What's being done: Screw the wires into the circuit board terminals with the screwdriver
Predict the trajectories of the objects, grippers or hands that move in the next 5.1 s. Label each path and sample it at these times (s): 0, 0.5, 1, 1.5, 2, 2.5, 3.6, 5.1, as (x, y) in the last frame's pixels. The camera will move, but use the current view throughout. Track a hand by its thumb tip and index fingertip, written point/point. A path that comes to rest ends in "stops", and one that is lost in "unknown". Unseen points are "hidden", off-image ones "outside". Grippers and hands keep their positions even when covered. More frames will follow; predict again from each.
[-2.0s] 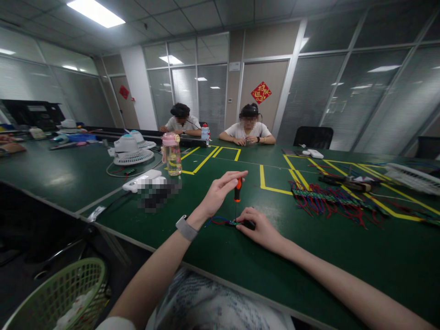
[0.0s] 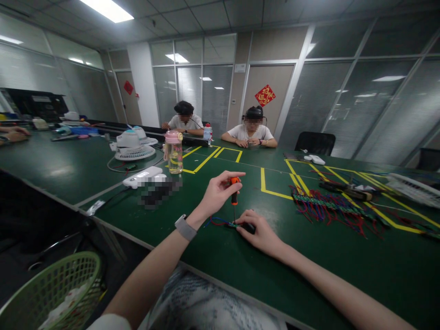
orange and black screwdriver: (234, 198) (236, 199) (234, 199) (237, 197) (233, 197) (229, 195) (234, 216) (219, 184)
small circuit board with red and blue wires: (238, 225) (238, 226) (238, 226) (237, 226) (236, 226) (236, 226) (246, 224) (309, 255)
left hand: (242, 184)/(246, 174) (241, 184)/(246, 172) (243, 186)/(245, 172) (241, 183)/(244, 171) (240, 184)/(238, 173) (235, 179)/(231, 171) (234, 227)/(238, 224) (223, 182)/(229, 181)
right hand: (239, 228)/(234, 227) (240, 228)/(237, 223) (241, 228)/(238, 226) (240, 228)/(238, 227) (239, 228)/(235, 230) (239, 229)/(235, 230) (245, 225)/(243, 230) (313, 252)/(313, 256)

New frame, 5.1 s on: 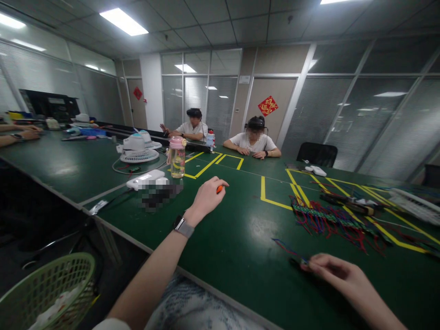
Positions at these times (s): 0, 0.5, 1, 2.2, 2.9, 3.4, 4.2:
small circuit board with red and blue wires: (305, 265) hidden hidden (435, 254) outside stops

